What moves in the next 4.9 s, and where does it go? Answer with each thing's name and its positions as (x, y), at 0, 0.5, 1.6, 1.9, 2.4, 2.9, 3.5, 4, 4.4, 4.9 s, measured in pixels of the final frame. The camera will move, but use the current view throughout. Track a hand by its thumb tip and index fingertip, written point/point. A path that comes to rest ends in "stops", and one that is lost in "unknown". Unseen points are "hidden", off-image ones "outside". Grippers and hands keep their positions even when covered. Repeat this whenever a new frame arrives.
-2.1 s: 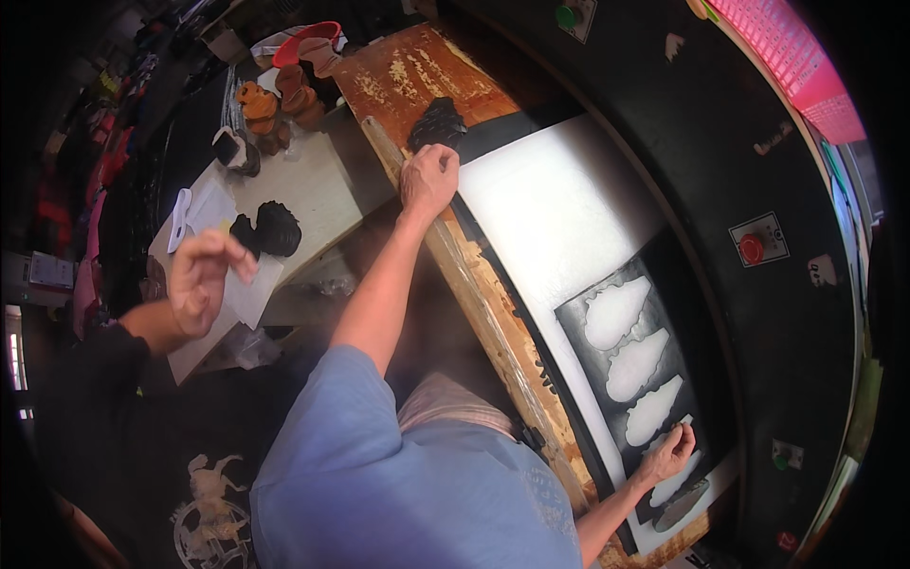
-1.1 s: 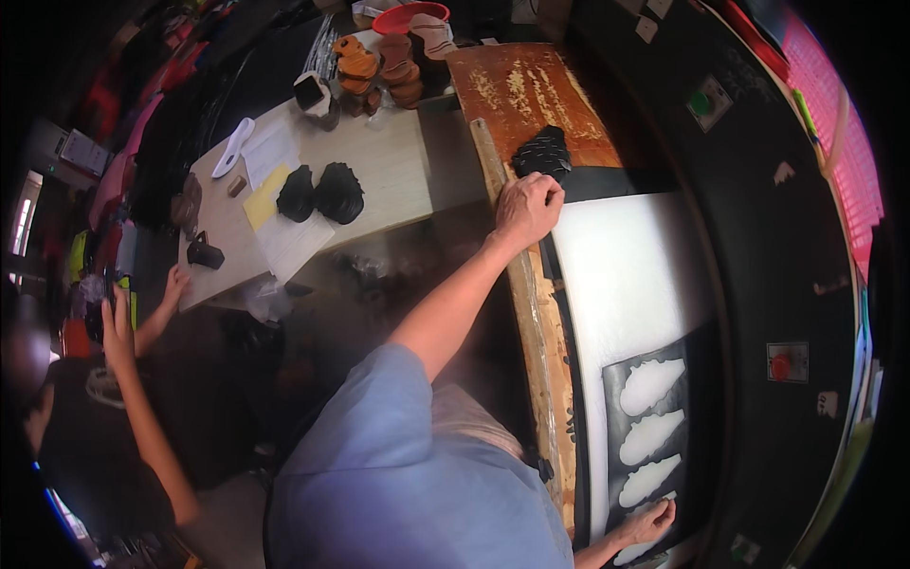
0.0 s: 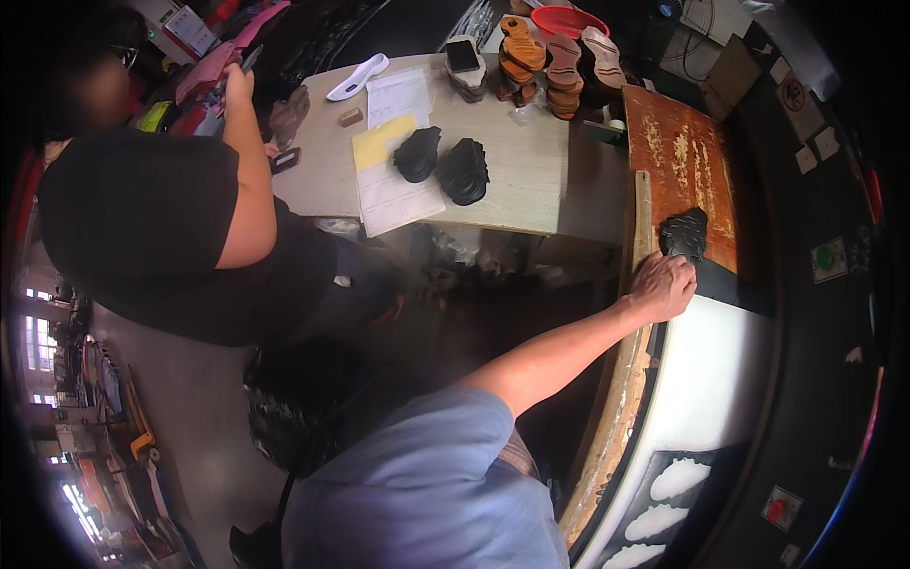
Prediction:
black sheet with cut-outs: (663, 518) (663, 518) (663, 518) (663, 518) (663, 518) (663, 518) (663, 518) (637, 536) (627, 529) (603, 514)
left hand: (689, 284)/(685, 286) (688, 287)/(681, 288) (688, 289)/(682, 292) (689, 290)/(682, 293) (688, 291)/(681, 293) (689, 290)/(681, 293) (679, 275)/(674, 271) (582, 559)/(600, 562) (577, 560)/(591, 555) (535, 564)/(547, 551)

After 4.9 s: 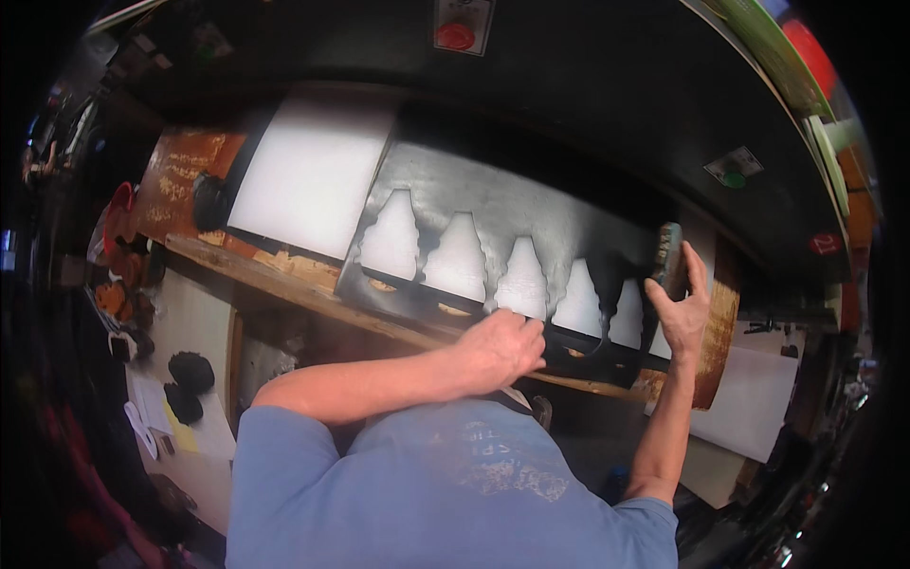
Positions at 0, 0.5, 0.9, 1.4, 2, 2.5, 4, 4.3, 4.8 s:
sole-shaped metal cutting die: (668, 259) (474, 189) (438, 186) (432, 186) (422, 183) hidden (422, 232) (436, 239) (479, 263)
sliding wooden tray with white cutting board: (455, 249) (455, 249) (455, 249) (455, 249) (455, 249) (442, 240) (422, 286) stops
left hand: (537, 366)/(522, 350) (441, 303)/(440, 300) (391, 215)/(395, 184) (387, 197)/(406, 166) (363, 231)/(367, 224) (390, 267)/(378, 277) (384, 246)/(389, 221) (387, 260)/(391, 229) (389, 272)/(390, 244)
right hand: (651, 284)/(681, 246) (494, 221)/(445, 199) (449, 223)/(474, 173) (443, 237)/(449, 188) (501, 207)/(511, 182) (724, 254)/(715, 253) (409, 262)/(432, 216) (425, 266)/(450, 207) (468, 293)/(484, 251)

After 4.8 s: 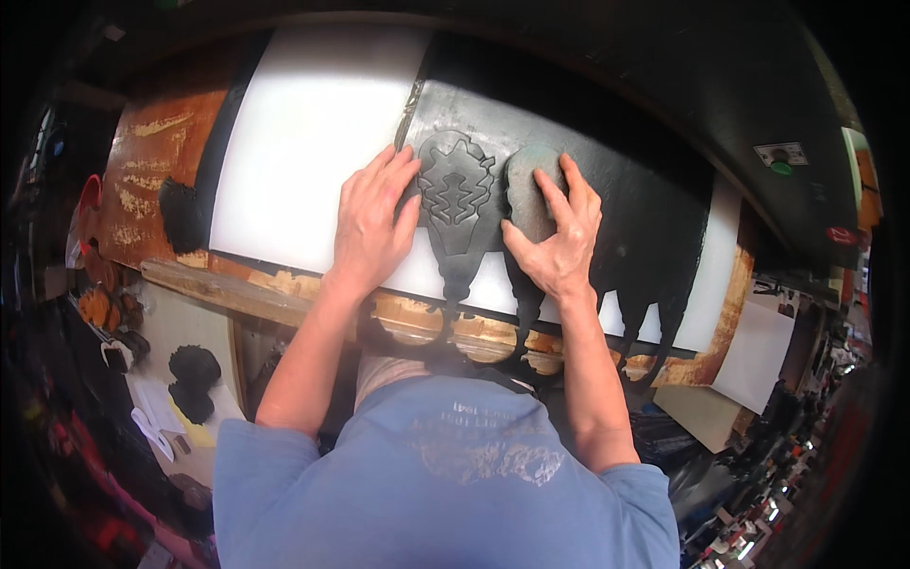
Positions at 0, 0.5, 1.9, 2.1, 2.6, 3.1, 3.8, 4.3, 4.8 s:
sole-shaped metal cutting die: (533, 195) (544, 198) hidden hidden (476, 276) (450, 294) (544, 333) (538, 340) (522, 371)
sliding wooden tray with white cutting board: (458, 228) (458, 228) (529, 264) (542, 290) (495, 351) (495, 351) (495, 351) (495, 351) (464, 368)
left hand: (413, 201)/(418, 164) (445, 305)/(446, 308) (444, 255)/(424, 236) (450, 300)/(433, 275) (422, 344)/(411, 327) (408, 284)/(425, 264) (437, 308)/(447, 295) (424, 404)/(431, 402) (438, 409)/(434, 414)
right hand: (514, 230)/(537, 180) (556, 227)/(590, 196) (574, 276)/(575, 280) (564, 294)/(566, 298) (486, 287)/(527, 261) (419, 310)/(455, 273) (519, 341)/(557, 313) (511, 346)/(553, 318) (672, 415)/(674, 410)

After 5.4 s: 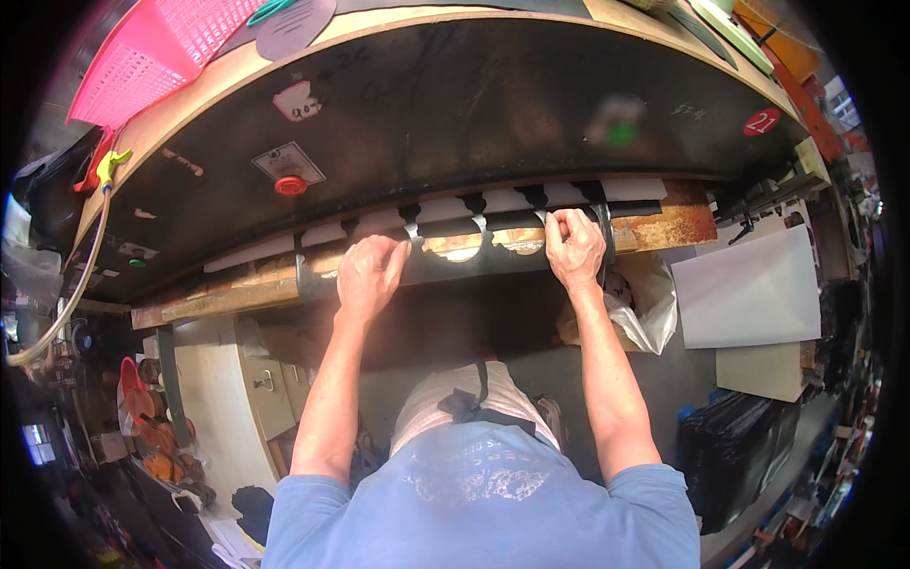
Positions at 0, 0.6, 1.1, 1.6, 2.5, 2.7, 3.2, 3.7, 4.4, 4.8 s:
sole-shaped metal cutting die: hidden hidden (449, 204) (498, 212) hidden hidden hidden (477, 224) (514, 205) (508, 205)
sliding wooden tray with white cutting board: (427, 232) (424, 236) (419, 262) (419, 262) (416, 278) (424, 277) (420, 276) (421, 269) stops
left hand: (405, 248)/(396, 254) (403, 272)/(399, 276) (408, 252)/(401, 222) (400, 269)/(397, 245) (398, 304)/(395, 302) (402, 299)/(396, 299) (400, 298)/(395, 296) (398, 279)/(396, 267) (423, 248)/(419, 221) (422, 244)/(419, 218)
right hand: (552, 217)/(555, 225) (541, 221)/(547, 216) (441, 228)/(452, 178) (489, 240)/(494, 209) (548, 214)/(548, 216) (534, 271)/(536, 273) (529, 268)/(531, 267) (480, 241)/(500, 207) (503, 227)/(518, 191) (500, 230)/(511, 195)

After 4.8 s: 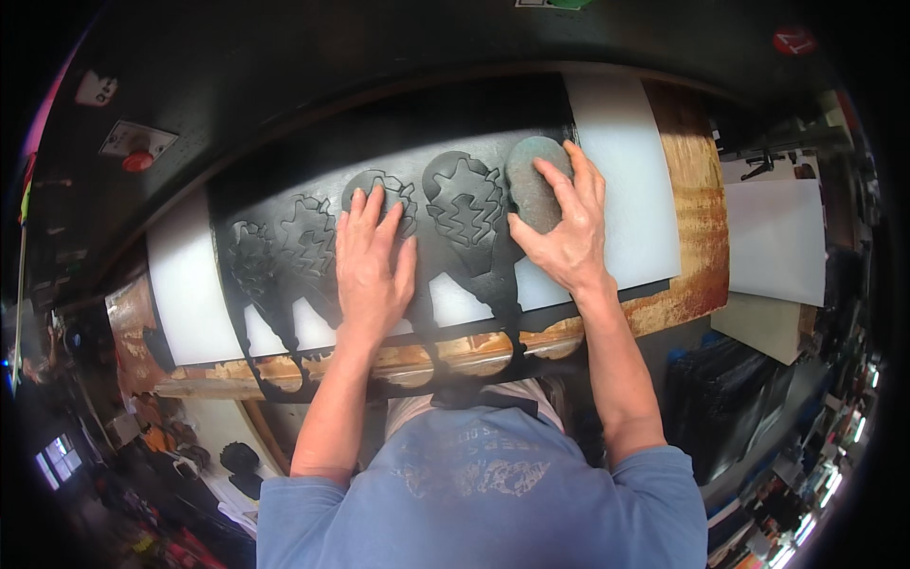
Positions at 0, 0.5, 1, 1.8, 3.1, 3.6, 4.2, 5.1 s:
sole-shaped metal cutting die: (537, 184) (543, 187) (543, 183) (551, 218) hidden (517, 259) (575, 273) (568, 282)
black sheet with cut-outs: (419, 249) (419, 249) (419, 249) (419, 249) (419, 249) (419, 249) (419, 249) (384, 311)
sliding wooden tray with white cutting board: (405, 256) (405, 256) (405, 256) (398, 245) (382, 224) (371, 291) stops
black patterned sole piece: (252, 259) (252, 259) (252, 259) (252, 259) (252, 259) (252, 259) (252, 259) (255, 331)
left hand: (405, 240)/(397, 204) (386, 242)/(384, 205) (376, 242)/(380, 206) (423, 329)/(423, 323) (420, 314)/(411, 309) (429, 393)/(425, 392) (274, 356)/(254, 341) (250, 340)/(264, 323)
right hand: (521, 218)/(541, 165) (529, 250)/(566, 207) (527, 249)/(557, 215) (624, 211)/(637, 195) (543, 297)/(545, 297) (498, 279)/(524, 233) (553, 279)/(577, 247) (302, 361)/(273, 324)

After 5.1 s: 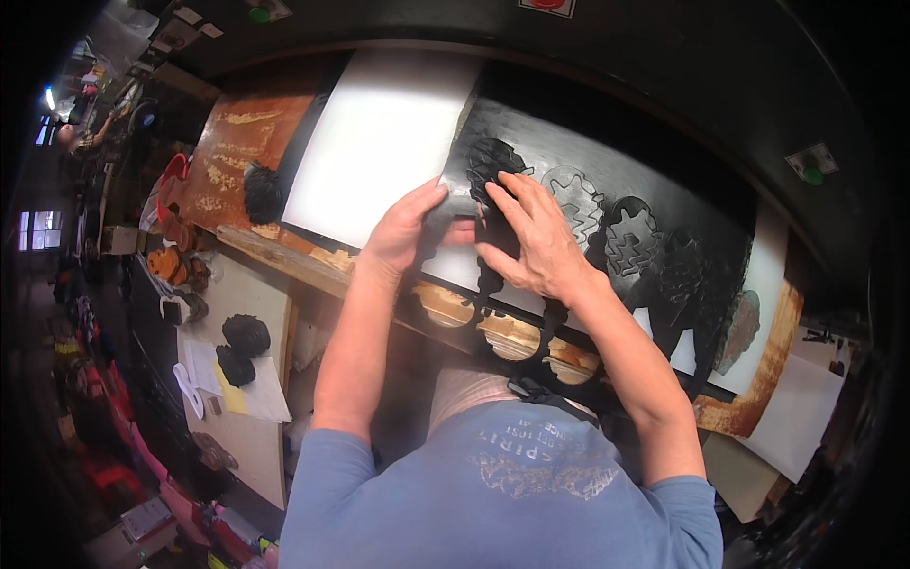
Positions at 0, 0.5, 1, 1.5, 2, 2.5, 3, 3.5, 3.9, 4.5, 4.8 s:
black patterned sole piece: (492, 174) (491, 174) (609, 125) (582, 212) (575, 204) (582, 205) (598, 189) (650, 242) (637, 237) (682, 201) (730, 227)
black patterned sole piece: (573, 211) (573, 211) (573, 211) (573, 211) (567, 200) (575, 198) (593, 183) (650, 242) (636, 237) (682, 201) (730, 227)
black patterned sole piece: (631, 242) (631, 242) (631, 242) (631, 242) (631, 242) (631, 242) (631, 242) (631, 242) (626, 233) (678, 201) (727, 227)
left hand: (442, 183)/(468, 179) (456, 196)/(461, 183) (492, 220)/(493, 200) (528, 199)/(516, 187) (532, 185)/(540, 190) (539, 181)/(552, 174) (533, 179)/(526, 157) (592, 228)/(576, 217) (604, 207)/(614, 218) (593, 223)/(588, 197) (639, 249)/(622, 239)
right hand: (487, 249)/(495, 185) (510, 203)/(497, 166) (623, 126)/(613, 122) (588, 233)/(582, 194) (577, 253)/(579, 193) (566, 268)/(581, 189) (604, 205)/(608, 173) (662, 247)/(659, 216) (629, 272)/(647, 223) (679, 213)/(678, 201) (720, 245)/(731, 223)

